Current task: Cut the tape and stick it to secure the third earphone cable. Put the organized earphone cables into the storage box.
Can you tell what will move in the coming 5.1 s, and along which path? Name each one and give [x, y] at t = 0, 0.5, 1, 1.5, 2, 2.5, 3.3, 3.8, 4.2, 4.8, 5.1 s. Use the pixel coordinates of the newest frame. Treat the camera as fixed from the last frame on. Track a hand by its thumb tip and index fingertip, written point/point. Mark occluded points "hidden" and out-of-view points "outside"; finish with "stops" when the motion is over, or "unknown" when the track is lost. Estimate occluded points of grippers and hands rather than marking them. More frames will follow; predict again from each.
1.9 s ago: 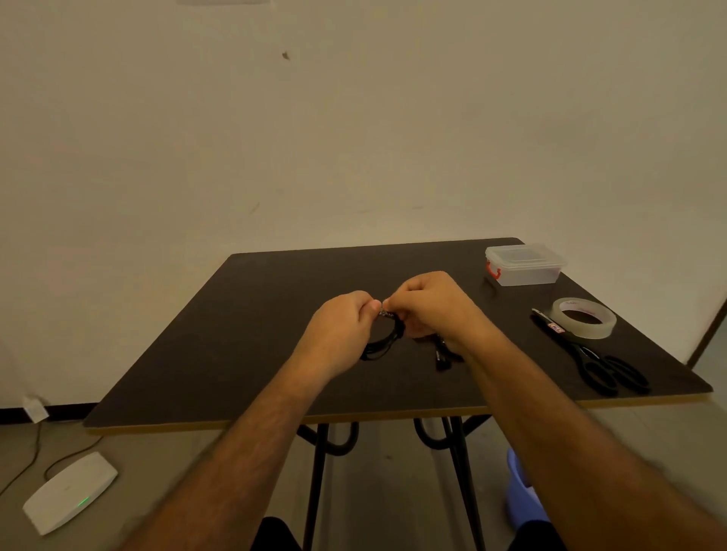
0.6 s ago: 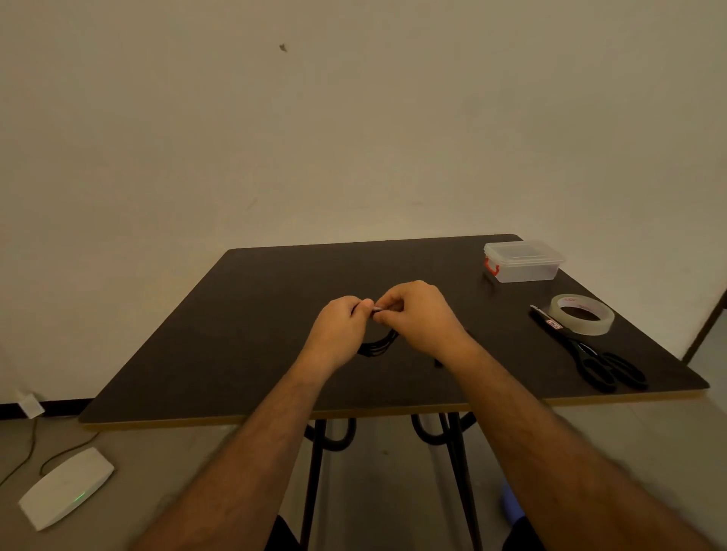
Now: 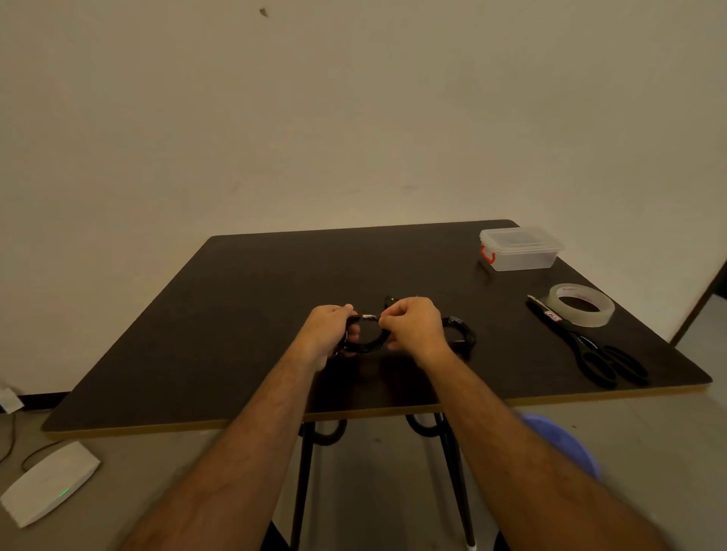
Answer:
clear plastic storage box: [520, 256] [520, 256] [520, 256] [520, 256] [520, 256] [508, 250] [278, 312] [278, 330] [275, 323] stops
clear plastic box lid: [520, 239] [520, 239] [520, 239] [520, 239] [520, 239] [506, 236] [278, 289] [277, 306] [276, 306] [265, 259] [295, 232]
left hand: [350, 305]/[362, 314] [348, 325]/[348, 319] [346, 304]/[347, 303] [430, 252]/[428, 257] [491, 231]/[478, 233] [478, 241]/[471, 243] [243, 300]/[240, 301] [241, 311]/[235, 313] [243, 311]/[232, 316] [228, 272]/[223, 265] [246, 267]/[243, 253]
right hand: [382, 319]/[379, 317] [385, 318]/[378, 322] [412, 297]/[407, 301] [515, 260]/[513, 261] [555, 236]/[561, 234] [538, 245]/[542, 247] [313, 298]/[326, 292] [321, 303]/[331, 303] [319, 301]/[329, 300] [317, 264]/[323, 253] [347, 242]/[343, 240]

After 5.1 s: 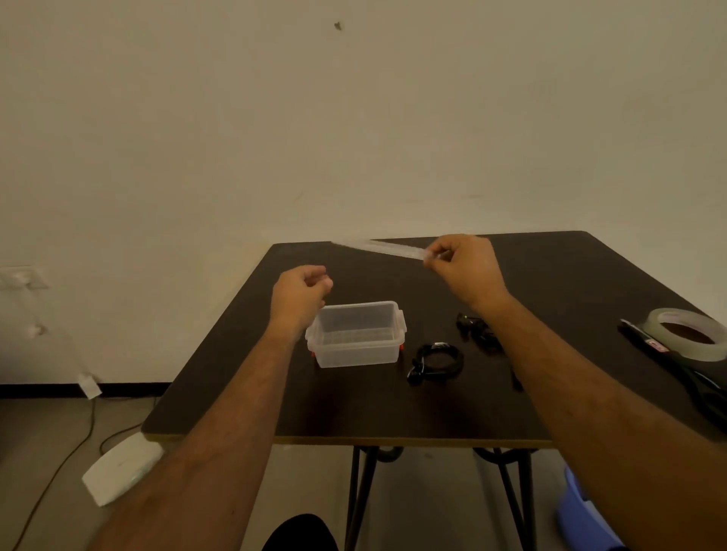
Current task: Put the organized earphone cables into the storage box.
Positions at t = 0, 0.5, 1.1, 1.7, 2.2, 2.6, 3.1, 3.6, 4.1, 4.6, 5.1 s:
coiled black earphone cable: [437, 361] [437, 361] [437, 361] [450, 347] [371, 297] [340, 325] [345, 336] [339, 339] stops
coiled black earphone cable: [482, 332] [482, 332] [482, 332] [482, 332] [482, 332] [482, 332] [482, 332] [482, 332] [507, 328] [448, 294] [363, 323]
clear plastic box lid: [384, 249] [402, 289] stops
left hand: [327, 281]/[322, 266] [339, 293]/[338, 284] [442, 327]/[438, 316] [457, 319]/[457, 318] [360, 279]/[358, 278] [327, 312]/[320, 315] [327, 325]/[319, 314] [472, 299]/[470, 292] [492, 321]/[489, 318] [446, 274]/[443, 271] [360, 312]/[354, 306]
right hand: [429, 257]/[425, 255] [427, 306]/[425, 297] [480, 292]/[475, 293] [475, 303]/[475, 306] [383, 295]/[387, 281] [356, 317]/[357, 312] [355, 325]/[357, 314] [526, 298]/[523, 304] [507, 315]/[513, 323] [453, 283]/[456, 276] [377, 304]/[378, 302]

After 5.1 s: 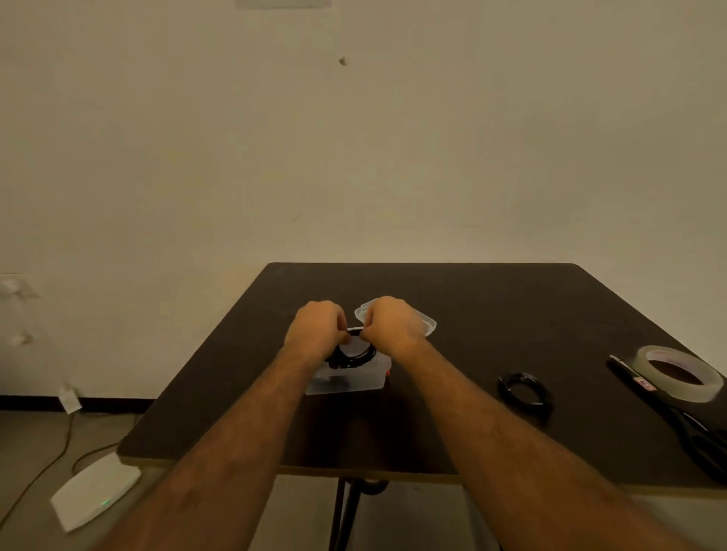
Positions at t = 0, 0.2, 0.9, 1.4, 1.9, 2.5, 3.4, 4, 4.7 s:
coiled black earphone cable: [352, 349] [358, 354] [363, 361] [363, 361] [363, 361] [363, 361] hidden hidden hidden
coiled black earphone cable: [525, 393] [525, 393] [525, 393] [527, 393] [501, 359] [353, 315] [345, 363] stops
clear plastic box lid: [407, 316] [407, 316] [407, 316] [407, 316] [407, 316] [407, 316] [407, 316] [395, 321] [377, 322]
left hand: [350, 337]/[344, 331] [352, 348]/[346, 339] [475, 348]/[466, 345] [515, 385]/[501, 379] [482, 357]/[478, 347] [343, 312]/[339, 306] [320, 335]/[314, 329] [310, 331]/[307, 331] [322, 300]/[329, 323]
right hand: [368, 330]/[369, 328] [372, 336]/[371, 331] [502, 331]/[504, 333] [532, 387]/[543, 387] [505, 340]/[506, 347] [366, 298]/[370, 306] [354, 326]/[362, 323] [398, 339]/[404, 346] [421, 281]/[413, 300]

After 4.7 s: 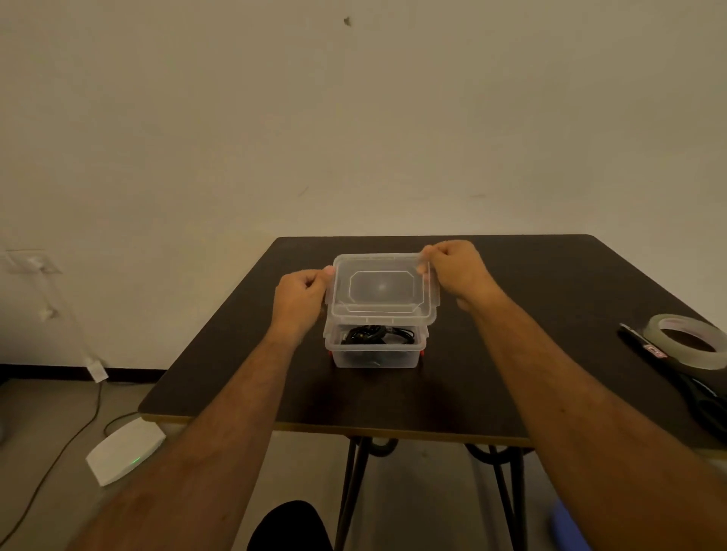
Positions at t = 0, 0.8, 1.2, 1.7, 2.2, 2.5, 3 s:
clear plastic storage box: [376, 342] [376, 342] [376, 343] [376, 342] [419, 337] [516, 307] [631, 268]
clear plastic box lid: [382, 287] [374, 323] [376, 324] [375, 324] [406, 317] [493, 289] [613, 259]
left hand: [328, 267]/[335, 291] [328, 312]/[327, 325] [330, 308]/[334, 316] [334, 308]/[336, 313] [363, 302]/[361, 309] [442, 289]/[444, 288] [566, 256]/[561, 255]
right hand: [427, 249]/[419, 267] [412, 290]/[412, 304] [410, 292]/[410, 311] [416, 297]/[408, 311] [445, 312]/[445, 306] [533, 287]/[534, 278] [655, 264]/[652, 260]

